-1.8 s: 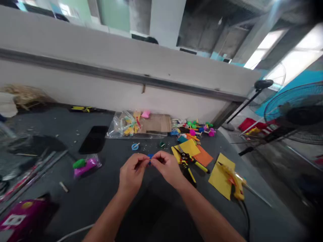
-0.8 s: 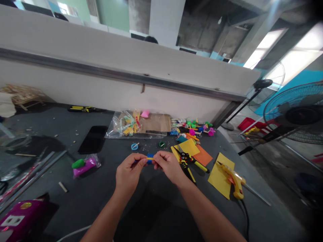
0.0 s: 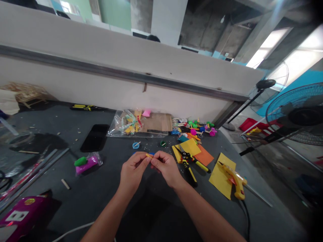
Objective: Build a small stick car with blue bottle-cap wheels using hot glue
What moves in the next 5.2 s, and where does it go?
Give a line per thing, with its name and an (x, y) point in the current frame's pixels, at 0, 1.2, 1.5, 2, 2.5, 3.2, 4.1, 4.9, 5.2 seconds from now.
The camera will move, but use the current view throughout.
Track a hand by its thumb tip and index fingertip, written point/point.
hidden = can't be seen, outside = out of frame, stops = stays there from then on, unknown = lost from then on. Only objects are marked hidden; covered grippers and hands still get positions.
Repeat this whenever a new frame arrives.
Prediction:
right hand: (150, 160)/(153, 164) (155, 155)/(155, 155) (154, 157)/(154, 157) (154, 158)/(153, 160) (154, 158)/(152, 159) (154, 157)/(153, 158) (154, 159)/(153, 158) (154, 159)/(153, 160) (152, 160)/(152, 157)

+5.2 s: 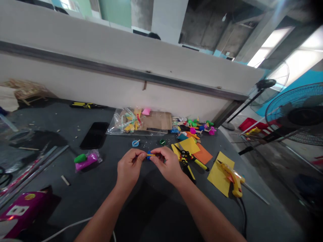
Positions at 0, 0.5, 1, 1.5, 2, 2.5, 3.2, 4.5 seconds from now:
thin yellow stick: (150, 155) (156, 146) (153, 151) (153, 151) (150, 153) (149, 156) stops
stick car with blue bottle-cap wheels: (148, 157) (148, 157) (143, 158) (146, 166) stops
left hand: (144, 153)/(145, 156) (129, 144)/(126, 143) (137, 157)/(137, 149) (142, 159)/(147, 152) (139, 153)/(143, 147) (146, 156)/(147, 156) (145, 156)/(147, 157) (142, 153)/(144, 152)
right hand: (151, 157)/(151, 154) (160, 149)/(158, 151) (156, 153)/(156, 155) (155, 153)/(156, 155) (154, 153)/(154, 154) (151, 157)/(150, 156) (152, 156)/(150, 159) (153, 155)/(151, 156)

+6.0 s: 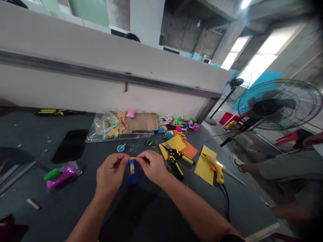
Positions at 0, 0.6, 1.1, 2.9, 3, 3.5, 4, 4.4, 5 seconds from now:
thin yellow stick: (133, 158) (121, 152) (114, 154) (170, 160) (165, 158) (148, 140) (148, 139) (147, 137) (150, 139)
left hand: (127, 157)/(128, 158) (115, 153)/(117, 155) (105, 152)/(109, 166) (164, 155)/(164, 166) (159, 157)/(159, 166) (147, 139)/(146, 146) (143, 140)/(145, 141) stops
right hand: (138, 159)/(136, 160) (147, 152)/(143, 152) (152, 152)/(151, 146) unknown

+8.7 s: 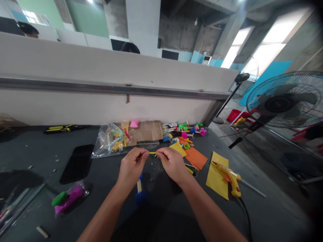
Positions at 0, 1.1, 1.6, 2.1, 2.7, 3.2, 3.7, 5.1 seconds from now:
thin yellow stick: (153, 153) (154, 158) (152, 156) (146, 149) (145, 155) (159, 163) (151, 156) (153, 153)
yellow hot glue gun: (230, 176) (230, 176) (230, 176) (230, 176) (232, 176) (237, 171) (188, 164) (178, 170)
left hand: (148, 153)/(149, 155) (151, 158)/(153, 160) (149, 153)/(150, 160) (139, 151)/(139, 149) (139, 154)/(138, 158) (156, 160)/(152, 168) (149, 157)/(148, 161) (150, 158)/(150, 160)
right hand: (160, 153)/(156, 154) (156, 158)/(155, 161) (158, 156)/(156, 158) (167, 155)/(166, 153) (233, 185)/(235, 189) (230, 185)/(232, 181) (185, 176)/(183, 177) (172, 175)/(169, 174)

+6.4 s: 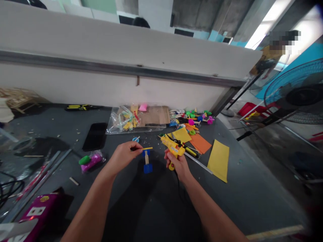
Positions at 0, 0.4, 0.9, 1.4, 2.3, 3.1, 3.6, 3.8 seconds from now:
thin yellow stick: (147, 149) (146, 150) (146, 151) (145, 145) hidden (139, 159) stops
yellow hot glue gun: (173, 148) (173, 149) (173, 149) (163, 155) (167, 167) stops
right hand: (168, 153)/(166, 152) (168, 154)/(166, 153) (168, 154)/(166, 153) (153, 165)/(158, 158) (160, 174)/(161, 174) (158, 174)/(161, 177) stops

